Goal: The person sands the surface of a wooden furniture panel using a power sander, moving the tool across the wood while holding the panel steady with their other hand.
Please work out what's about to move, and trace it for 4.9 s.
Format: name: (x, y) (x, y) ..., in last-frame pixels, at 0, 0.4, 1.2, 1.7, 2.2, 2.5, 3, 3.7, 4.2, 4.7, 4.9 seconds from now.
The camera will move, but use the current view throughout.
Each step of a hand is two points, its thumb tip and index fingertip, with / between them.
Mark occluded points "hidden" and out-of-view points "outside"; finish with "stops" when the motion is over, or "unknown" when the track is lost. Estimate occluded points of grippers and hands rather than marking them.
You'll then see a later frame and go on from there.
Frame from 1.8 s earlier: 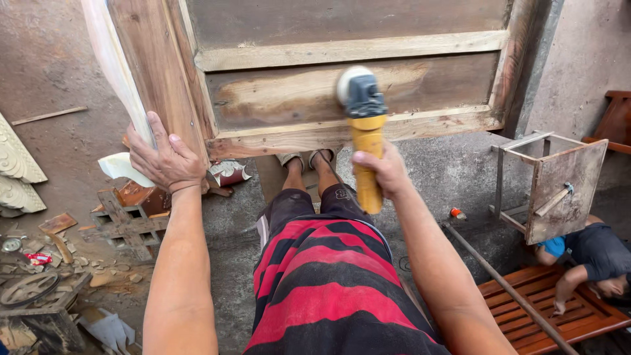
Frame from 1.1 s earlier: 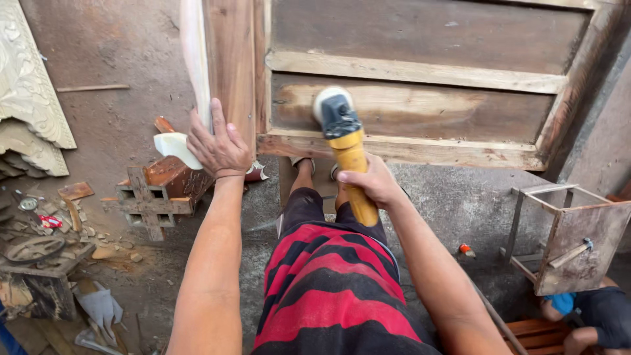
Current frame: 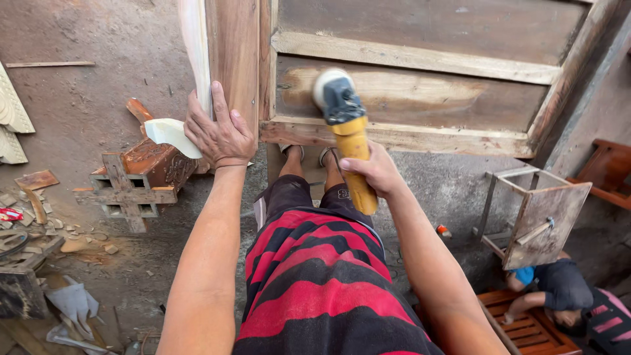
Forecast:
yellow and grey power sander: (350, 133) (384, 138) (437, 147) (333, 133) (349, 141) (345, 140) (331, 148) (389, 146) (411, 148) (337, 136) (356, 134)
left hand: (234, 112)/(211, 82) (235, 113)/(214, 83) (235, 118)/(215, 87) (327, 157)/(327, 152) (344, 155)/(356, 165) (340, 153)/(353, 163) (329, 163)/(343, 169) (388, 158)/(393, 167) (408, 159)/(401, 171) (337, 147)/(345, 160) (356, 146)/(361, 162)
right hand: (344, 164)/(344, 152) (372, 167)/(371, 160) (422, 172)/(415, 163) (333, 165)/(331, 151) (344, 167)/(343, 157) (344, 168)/(342, 158) (334, 177)/(332, 161) (389, 173)/(385, 156) (404, 173)/(399, 161) (338, 166)/(335, 149) (357, 164)/(353, 147)

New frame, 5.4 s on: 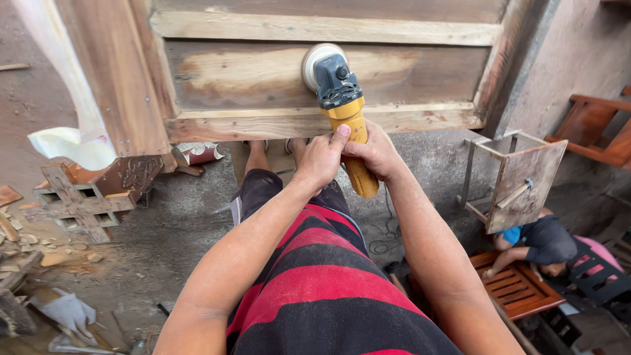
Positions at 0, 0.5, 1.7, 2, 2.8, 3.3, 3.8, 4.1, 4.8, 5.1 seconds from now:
yellow and grey power sander: (347, 116) (393, 120) (284, 112) (330, 112) (264, 119) (268, 112) (379, 112) (385, 118) (208, 107) (277, 110)
left hand: (344, 124)/(347, 143) (389, 127)/(368, 148) (279, 122)/(297, 138) (325, 122)/(333, 138) (259, 131)/(276, 144) (265, 121)/(285, 144) (376, 119)/(362, 141) (381, 125)/(357, 144) (206, 121)/(232, 142) (272, 118)/(286, 138)
right hand: (343, 144)/(339, 126) (381, 146)/(376, 136) (280, 143)/(281, 132) (324, 142)/(323, 130) (265, 151)/(265, 136) (266, 145)/(269, 132) (370, 139)/(366, 131) (371, 142)/(366, 135) (209, 145)/(214, 130) (272, 140)/(273, 128)

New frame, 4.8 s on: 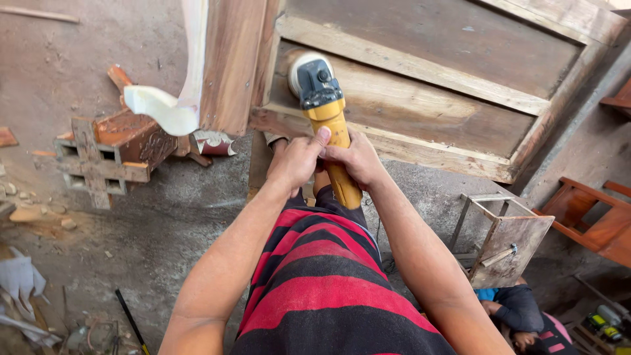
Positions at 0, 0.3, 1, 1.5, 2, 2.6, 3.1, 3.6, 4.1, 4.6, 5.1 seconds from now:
yellow and grey power sander: (326, 118) (380, 135) (451, 153) (327, 113) (393, 138) (468, 167) (346, 128) (375, 135) (423, 144) (431, 156) (315, 115)
left hand: (323, 130)/(329, 153) (378, 141)/(374, 160) (451, 162)/(423, 177) (325, 126)/(335, 142) (393, 147)/(381, 171) (468, 171)/(436, 182) (342, 139)/(352, 148) (372, 141)/(371, 160) (421, 150)/(410, 169) (429, 162)/(400, 178) (307, 126)/(322, 145)
right hand: (323, 151)/(323, 139) (373, 160)/(370, 149) (441, 178)/(434, 169) (329, 146)/(331, 129) (390, 165)/(386, 150) (453, 184)/(448, 172) (345, 157)/(346, 139) (367, 161)/(366, 147) (413, 169)/(411, 156) (418, 176)/(414, 168) (309, 150)/(309, 128)

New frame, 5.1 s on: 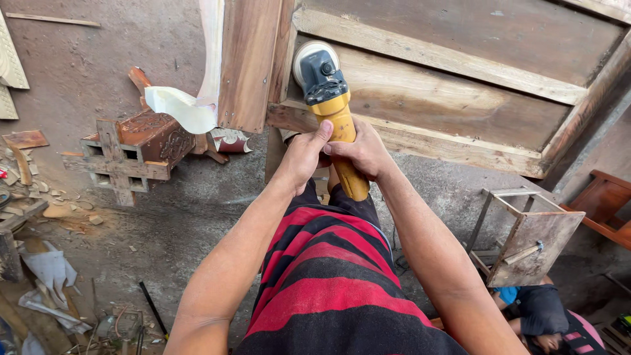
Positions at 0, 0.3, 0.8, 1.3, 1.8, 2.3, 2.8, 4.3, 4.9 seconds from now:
yellow and grey power sander: (333, 111) (344, 110) (410, 127) (471, 144) (412, 129) (450, 137) (414, 138) (369, 112) (448, 133)
left hand: (326, 123)/(341, 143) (340, 120)/(352, 145) (406, 134)/(400, 162) (465, 147)/(440, 168) (410, 136)/(403, 155) (451, 141)/(429, 163) (413, 141)/(392, 167) (368, 125)/(377, 141) (450, 138)/(432, 162)
right hand: (328, 148)/(327, 125) (340, 144)/(338, 126) (402, 155)/(399, 141) (456, 164)/(450, 152) (407, 155)/(403, 141) (445, 161)/(440, 149) (408, 159)/(405, 150) (372, 148)/(372, 130) (446, 160)/(440, 147)

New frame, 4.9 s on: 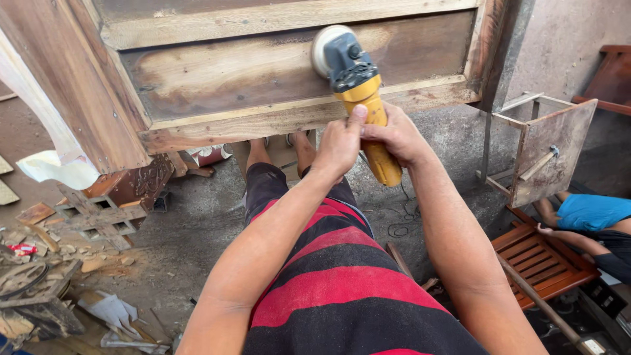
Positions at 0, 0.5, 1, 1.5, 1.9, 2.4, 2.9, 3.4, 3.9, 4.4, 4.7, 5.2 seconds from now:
yellow and grey power sander: (361, 99) (322, 122) (291, 110) (362, 104) (396, 98) (242, 109) (391, 108) (260, 108) (349, 102) (396, 110) (285, 99) (301, 104)
left hand: (361, 106)/(361, 133) (320, 132)/(318, 157) (288, 120)/(292, 149) (362, 114)/(353, 144) (395, 106)/(373, 132) (244, 123)/(267, 136) (389, 112)/(375, 139) (261, 123)/(281, 134) (346, 110)/(350, 135) (397, 117)/(375, 138) (280, 109)/(293, 122) (297, 114)/(308, 138)
right hand: (362, 132)/(359, 117) (318, 150)/(316, 139) (287, 143)/(286, 128) (358, 134)/(356, 118) (389, 128)/(383, 114) (249, 147)/(249, 121) (385, 135)/(380, 124) (267, 140)/(270, 121) (347, 133)/(343, 118) (388, 135)/(381, 125) (285, 133)/(283, 120) (300, 139)/(298, 123)

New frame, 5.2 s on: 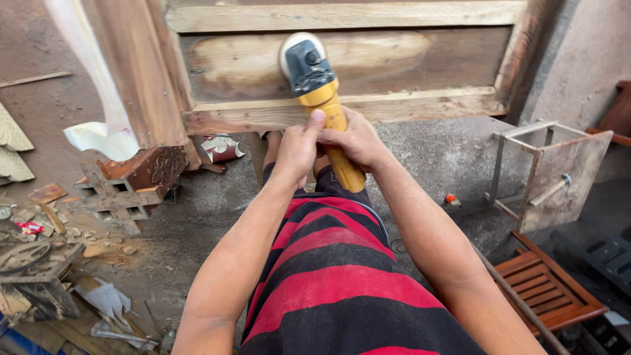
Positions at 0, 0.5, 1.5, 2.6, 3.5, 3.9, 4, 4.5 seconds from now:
yellow and grey power sander: (321, 103) (410, 104) (244, 101) (388, 106) (378, 112) (332, 105) (371, 101) (457, 90)
left hand: (317, 112)/(326, 137) (409, 109)/(396, 135) (242, 113)/(269, 129) (385, 117)/(373, 134) (247, 119)/(227, 78) (245, 115)/(219, 79) (246, 113)/(220, 77) (331, 57)/(287, 26)
right hand: (319, 135)/(318, 121) (405, 131)/(401, 118) (250, 136)/(252, 120) (380, 129)/(376, 122) (359, 136)/(362, 127) (325, 135)/(328, 120) (360, 129)/(361, 119) (450, 114)/(443, 104)

